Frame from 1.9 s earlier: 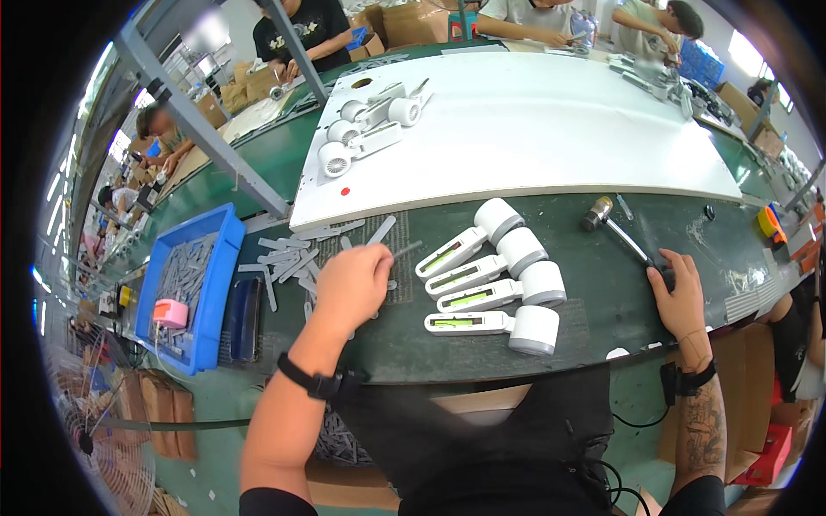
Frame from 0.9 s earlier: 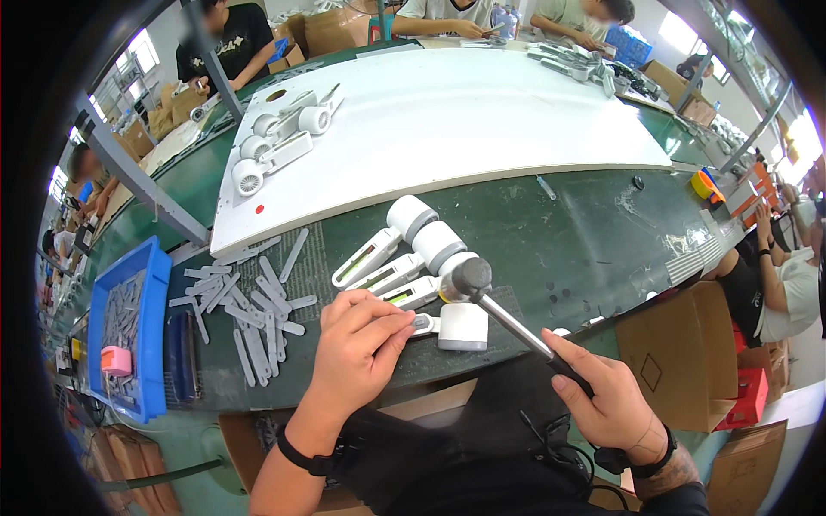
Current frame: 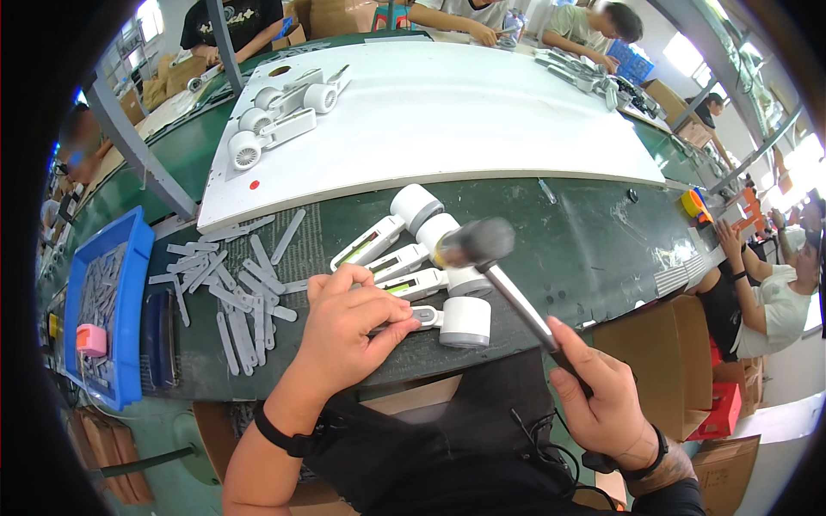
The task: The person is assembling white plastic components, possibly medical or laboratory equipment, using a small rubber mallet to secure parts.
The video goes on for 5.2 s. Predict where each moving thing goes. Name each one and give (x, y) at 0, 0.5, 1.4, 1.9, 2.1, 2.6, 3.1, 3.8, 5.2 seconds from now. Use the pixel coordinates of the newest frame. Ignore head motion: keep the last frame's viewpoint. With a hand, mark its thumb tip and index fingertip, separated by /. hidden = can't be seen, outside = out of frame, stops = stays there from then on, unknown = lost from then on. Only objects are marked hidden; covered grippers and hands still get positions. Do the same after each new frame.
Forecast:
rubber mallet with yellow and black head: (514, 294) (484, 327) (454, 334) (476, 289) (595, 223) (602, 240) (580, 246) (523, 278) (467, 306)
white handheld fan: (441, 320) (446, 321) (424, 330) (418, 336) (456, 338) (541, 90) (541, 90) (541, 90) hidden
gray plastic cover strip: (410, 316) (405, 320) (389, 329) (401, 328) hidden hidden hidden hidden hidden
gray plastic cover strip: (288, 236) (288, 236) (288, 236) (288, 236) (288, 236) (296, 226) (389, 265) (409, 295) (402, 304)
left hand: (412, 326)/(403, 321) (418, 324)/(409, 317) (390, 346)/(365, 291) (392, 344)/(369, 325) (417, 338)/(405, 319) (295, 232)/(279, 233) (394, 272)/(394, 256) (415, 302)/(412, 286) (399, 328)/(378, 310)
right hand: (551, 375)/(552, 313) (538, 380)/(530, 328) (524, 387)/(501, 339) (528, 364)/(514, 309) (602, 323)/(605, 269) (601, 329)/(609, 280) (583, 335)/(590, 287) (561, 350)/(561, 296) (533, 365)/(513, 315)

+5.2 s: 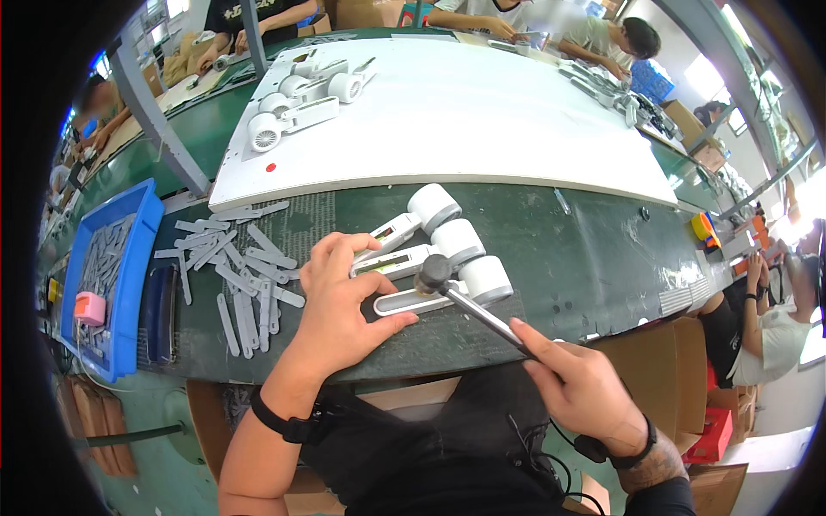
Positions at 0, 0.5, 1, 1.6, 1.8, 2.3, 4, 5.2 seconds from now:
rubber mallet with yellow and black head: (475, 307) (480, 298) (624, 232) (475, 321) (520, 289) (625, 226) (576, 124) (491, 254)
white handheld fan: (452, 290) (452, 288) (488, 320) (488, 289) (479, 292) (535, 177) (559, 93) hidden
gray plastic cover strip: (410, 299) (416, 296) (460, 322) (467, 296) (449, 302) hidden hidden hidden
gray plastic cover strip: hidden hidden hidden hidden hidden hidden (387, 260) (419, 262)
left hand: (404, 324)/(385, 303) (409, 323)/(389, 298) (457, 340)/(448, 317) (440, 327)/(418, 306) (442, 325)/(421, 312) (377, 220)/(376, 187) (392, 258)/(393, 245) (416, 271)/(414, 258)
right hand: (535, 372)/(521, 321) (518, 373)/(506, 316) (618, 337)/(626, 285) (532, 379)/(514, 333) (564, 367)/(557, 312) (625, 325)/(636, 274) (600, 172)/(599, 147) (543, 330)/(532, 279)

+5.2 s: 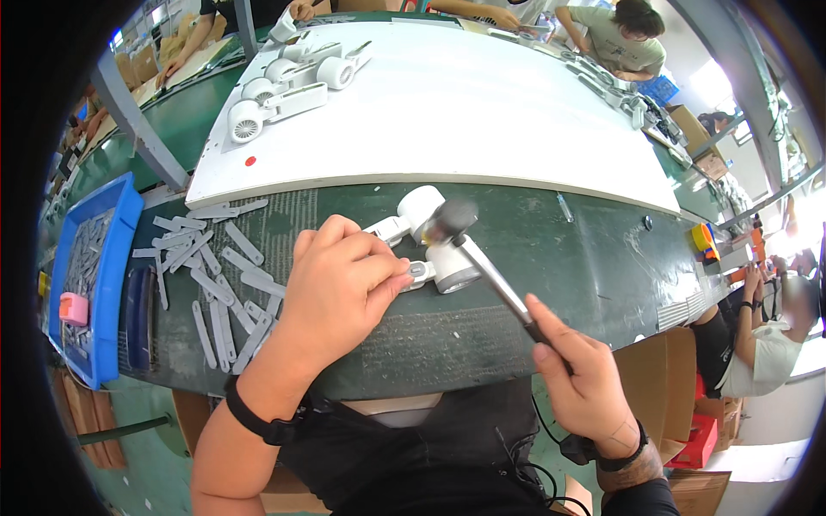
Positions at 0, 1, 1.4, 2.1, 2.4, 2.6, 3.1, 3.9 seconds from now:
rubber mallet with yellow and black head: (488, 267) (529, 243) (477, 280) (527, 262) (582, 256) (554, 281) (560, 270) (477, 206)
white handheld fan: (426, 271) (422, 271) (425, 270) (429, 281) (503, 145) (517, 84) (517, 84) hidden
white handheld fan: (399, 224) (399, 224) (399, 224) (399, 224) (399, 224) (399, 224) (399, 224) (421, 222)
gray plastic cover strip: (408, 272) (384, 278) (391, 277) (400, 285) hidden hidden hidden hidden
gray plastic cover strip: hidden hidden hidden hidden hidden hidden (336, 230) (396, 222)
left hand: (404, 281)/(402, 268) (374, 302)/(352, 278) (378, 306)/(355, 284) (400, 303)/(380, 281) (430, 187)/(434, 178) (320, 238)/(323, 225) (333, 231)/(331, 224) (393, 228)/(392, 216)
right hand: (539, 353)/(531, 297) (545, 352)/(544, 290) (519, 358)/(503, 301) (558, 361)/(556, 303) (589, 351)/(594, 297) (569, 364)/(573, 315) (566, 356)/(570, 310) (525, 291)/(519, 235)

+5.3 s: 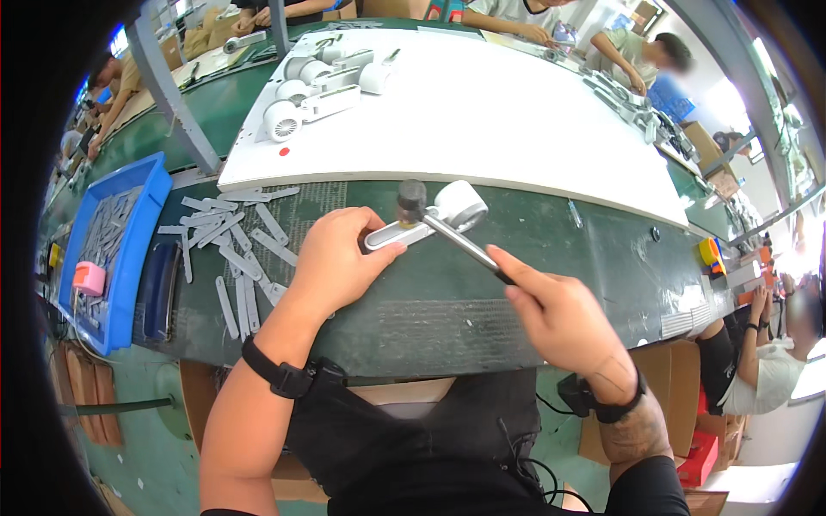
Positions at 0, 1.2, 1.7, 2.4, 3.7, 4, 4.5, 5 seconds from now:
rubber mallet with yellow and black head: (456, 237) (600, 225) (609, 254) (599, 250) (600, 262) (597, 263) (596, 257) (592, 249)
white handheld fan: (429, 222) (457, 202) (551, 52) stops
white handheld fan: (307, 111) (307, 111) (337, 72) (374, 204) (446, 289) stops
white handheld fan: (308, 89) (308, 89) (338, 61) (404, 196) (441, 251) stops
white handheld fan: (330, 68) (330, 68) (330, 68) (330, 68) (348, 59) (333, 62) (368, 94) (373, 98)
white handheld fan: (376, 75) (376, 75) (376, 75) (376, 75) (376, 75) (376, 75) (406, 80) (390, 115)
gray plastic cover strip: (392, 233) (427, 199) hidden hidden hidden hidden hidden hidden
left hand: (395, 248)/(376, 236) (422, 220)/(403, 215) (360, 88)/(351, 58) (361, 226)/(401, 220) (351, 66)/(345, 55) (346, 52)/(336, 42) (405, 92)/(394, 71) (362, 119)/(382, 81)
right hand: (513, 298)/(494, 249) (609, 284)/(619, 248) (619, 301)/(630, 272) (615, 297)/(623, 270) (615, 309)/(624, 282) (613, 309)/(623, 281) (612, 306)/(623, 280) (607, 297)/(616, 273)

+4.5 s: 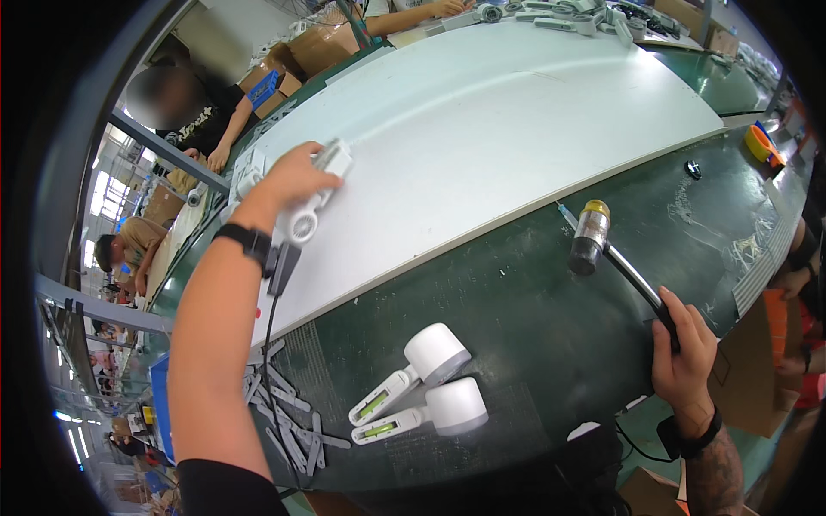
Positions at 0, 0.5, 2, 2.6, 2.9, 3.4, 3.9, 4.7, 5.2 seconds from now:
rubber mallet with yellow and black head: (623, 267) (613, 260) (465, 343) (394, 454) (362, 436) (459, 360) (564, 353) (511, 437) (513, 432)
white handheld fan: (425, 414) (425, 414) (442, 441) (432, 442) (432, 442) (432, 442) (432, 442) (443, 441) (442, 439)
white handheld fan: (410, 374) (410, 374) (425, 408) (417, 409) stops
white handheld fan: (306, 206) (292, 233) (403, 373) (401, 370) (393, 387) (399, 370) stops
white handheld fan: (330, 168) (318, 236) (376, 345) stops
gray plastic cover strip: hidden hidden hidden hidden hidden (315, 448) (352, 439) (420, 437) (421, 435)
left hand: (336, 181)/(321, 161) (300, 253)/(291, 208) (424, 426)/(356, 367) (381, 401)/(369, 372) (378, 403)/(371, 383) (320, 450)/(312, 438) (355, 446)/(352, 436) (416, 445)/(418, 440) (422, 444)/(421, 434)
right hand: (661, 323)/(665, 288) (653, 313)/(654, 282) (494, 389)/(494, 345) (433, 404)/(398, 406) (412, 404)/(401, 392) (482, 387)/(474, 375) (582, 424)/(580, 408) (563, 486)/(544, 453) (566, 479)/(547, 443)

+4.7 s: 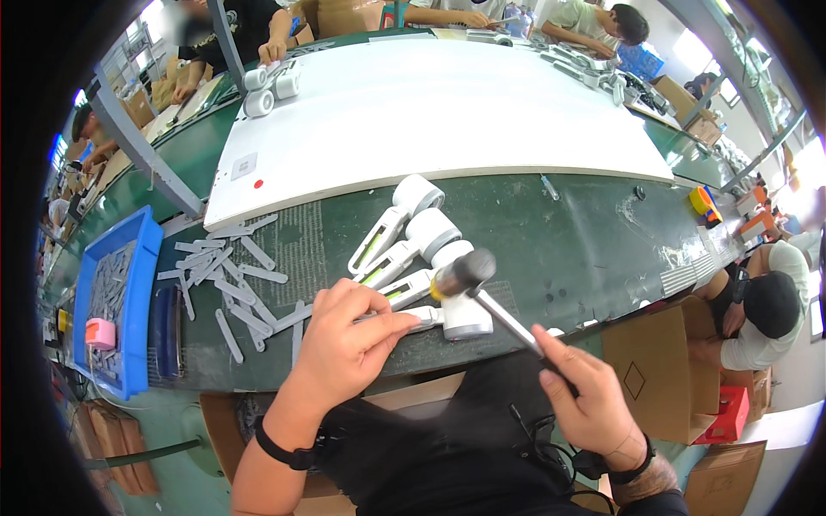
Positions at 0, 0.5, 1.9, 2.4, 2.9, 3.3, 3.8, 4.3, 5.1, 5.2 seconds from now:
rubber mallet with yellow and black head: (503, 316) (500, 320) (510, 305) (540, 273) (462, 336) (455, 343) (427, 338) (553, 245) (550, 255) (542, 262)
white handheld fan: (439, 317) (438, 316) (439, 317) (434, 318) (439, 319) (438, 318) (438, 318) (443, 329) (527, 64) (527, 64)
gray plastic cover strip: (410, 319) (411, 316) (404, 319) (399, 321) (394, 325) (394, 325) (409, 322) (412, 328) hidden hidden
gray plastic cover strip: hidden hidden hidden hidden hidden hidden hidden hidden (290, 311) (325, 305)
left hand: (401, 331)/(409, 320) (409, 329)/(413, 314) (412, 329)/(406, 313) (391, 344)/(376, 316) (400, 344)/(381, 323) (403, 345)/(382, 323) (399, 351)/(381, 326) (403, 347)/(393, 317) (289, 297)/(291, 294) (329, 298)/(332, 291)
right hand: (545, 375)/(537, 325) (543, 375)/(533, 325) (557, 371)/(547, 317) (570, 358)/(569, 303) (530, 379)/(506, 336) (522, 383)/(493, 344) (501, 381)/(465, 341) (574, 338)/(571, 286) (572, 329)/(571, 286) (568, 333)/(569, 289)

